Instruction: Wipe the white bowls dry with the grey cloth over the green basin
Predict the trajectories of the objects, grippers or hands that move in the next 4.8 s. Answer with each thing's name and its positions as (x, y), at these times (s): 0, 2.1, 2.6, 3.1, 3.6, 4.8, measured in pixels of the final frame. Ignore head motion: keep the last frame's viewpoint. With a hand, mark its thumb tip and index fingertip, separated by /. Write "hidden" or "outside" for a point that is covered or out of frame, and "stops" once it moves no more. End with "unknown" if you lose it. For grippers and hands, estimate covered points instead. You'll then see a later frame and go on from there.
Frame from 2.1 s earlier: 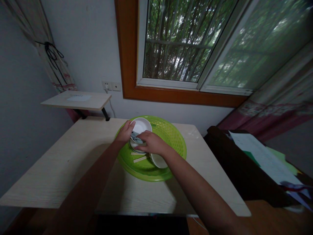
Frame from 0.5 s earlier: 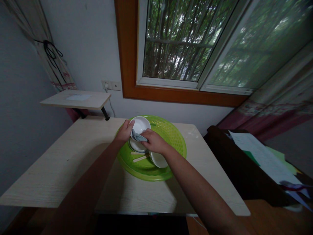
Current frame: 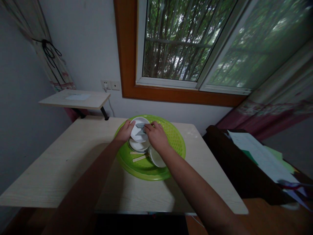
grey cloth: (141, 128) (155, 125) (157, 123) (157, 125) (151, 126) (152, 125)
left hand: (134, 122)/(135, 125) (136, 128)/(138, 123) (141, 131)/(140, 119) (136, 133)/(137, 120) (134, 133)/(139, 123) (133, 131)/(137, 121)
right hand: (146, 132)/(144, 129) (149, 129)/(150, 130) (152, 126)/(151, 126) (152, 127)/(151, 126) (155, 131)/(150, 122) (153, 130)/(149, 123)

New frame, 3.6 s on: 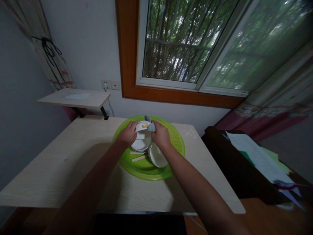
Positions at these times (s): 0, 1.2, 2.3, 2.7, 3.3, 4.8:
grey cloth: (151, 126) (152, 125) (156, 125) (158, 125) (153, 126) (157, 125)

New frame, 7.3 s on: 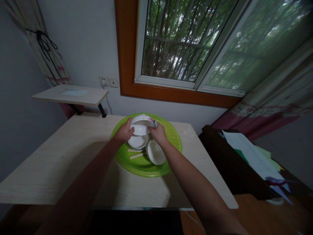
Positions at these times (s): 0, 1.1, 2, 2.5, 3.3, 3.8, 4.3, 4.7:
grey cloth: (156, 123) (154, 122) (151, 123) (157, 122) (150, 125) (156, 121) (159, 121) (139, 128)
left hand: (134, 128)/(134, 120) (134, 127)/(133, 121) (131, 128)/(134, 124) (136, 129)/(136, 126) (130, 128)/(133, 123) (136, 126)/(135, 119) (130, 118)/(131, 120) (133, 120)/(134, 122)
right hand: (149, 128)/(149, 125) (152, 126)/(149, 121) (151, 128)/(147, 120) (151, 124)/(149, 124) (150, 129)/(147, 123) (151, 125)/(150, 124) (155, 118)/(152, 119) (139, 131)/(144, 118)

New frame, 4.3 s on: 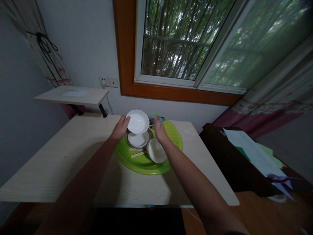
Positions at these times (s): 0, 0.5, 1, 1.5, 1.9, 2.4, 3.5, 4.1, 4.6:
white bowl with flower print: (137, 122) (138, 126) (140, 127) stops
grey cloth: (158, 119) (139, 127) (144, 126) (145, 121) (145, 122) (141, 128) (138, 130) (141, 128) (135, 131)
left hand: (130, 117)/(131, 119) (133, 119)/(134, 121) (135, 120)/(135, 124) (135, 121)/(135, 123) (135, 122)/(135, 124) (134, 121)/(135, 123) (133, 120)/(133, 120) (133, 121)/(134, 121) (135, 121)/(135, 122)
right hand: (155, 117)/(152, 118) (139, 130)/(143, 117) (140, 134)/(133, 128) (141, 132)/(135, 125) (140, 131)/(141, 127) (137, 136)/(133, 139) (137, 130)/(136, 137) (142, 131)/(142, 134) (141, 137)/(131, 136)

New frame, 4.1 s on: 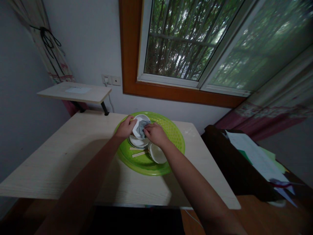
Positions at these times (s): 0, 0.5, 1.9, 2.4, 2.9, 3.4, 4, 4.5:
grey cloth: (143, 127) (138, 130) (139, 132) (140, 126) (138, 132) (138, 132) (140, 127) (141, 127)
right hand: (144, 130)/(144, 133) (143, 137)/(134, 135) (139, 134)/(137, 128) (142, 130)/(137, 127) (137, 137)/(134, 134) (139, 137)/(134, 133) (137, 132)/(137, 122) (141, 131)/(144, 129)

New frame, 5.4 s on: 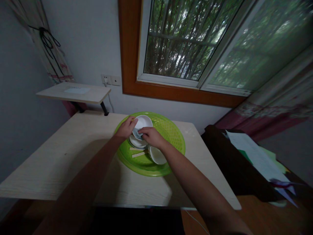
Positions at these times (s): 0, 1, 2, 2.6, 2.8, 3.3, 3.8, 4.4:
white bowl with flower print: (143, 127) (142, 125) (142, 123) (145, 125) (152, 123) (161, 129) (163, 131) (163, 131)
grey cloth: (138, 133) (138, 130) (151, 126) (157, 127) (158, 128) (167, 131) (169, 132) (163, 124)
white bowl: (138, 142) (138, 142) (138, 142) (138, 142) (138, 142) (140, 137) (140, 138) (139, 124)
left hand: (137, 120)/(137, 120) (135, 118)/(136, 119) (134, 116)/(135, 120) (137, 119)/(138, 118) (136, 119)/(139, 119) (133, 133)/(136, 129) (132, 133)/(135, 129) (130, 121)/(133, 120)
right hand: (143, 136)/(135, 135) (144, 134)/(134, 131) (156, 117)/(156, 116) (155, 121)/(154, 121) (162, 120)/(162, 120) (171, 123)/(169, 123) (169, 126)/(170, 124) (162, 119)/(161, 116)

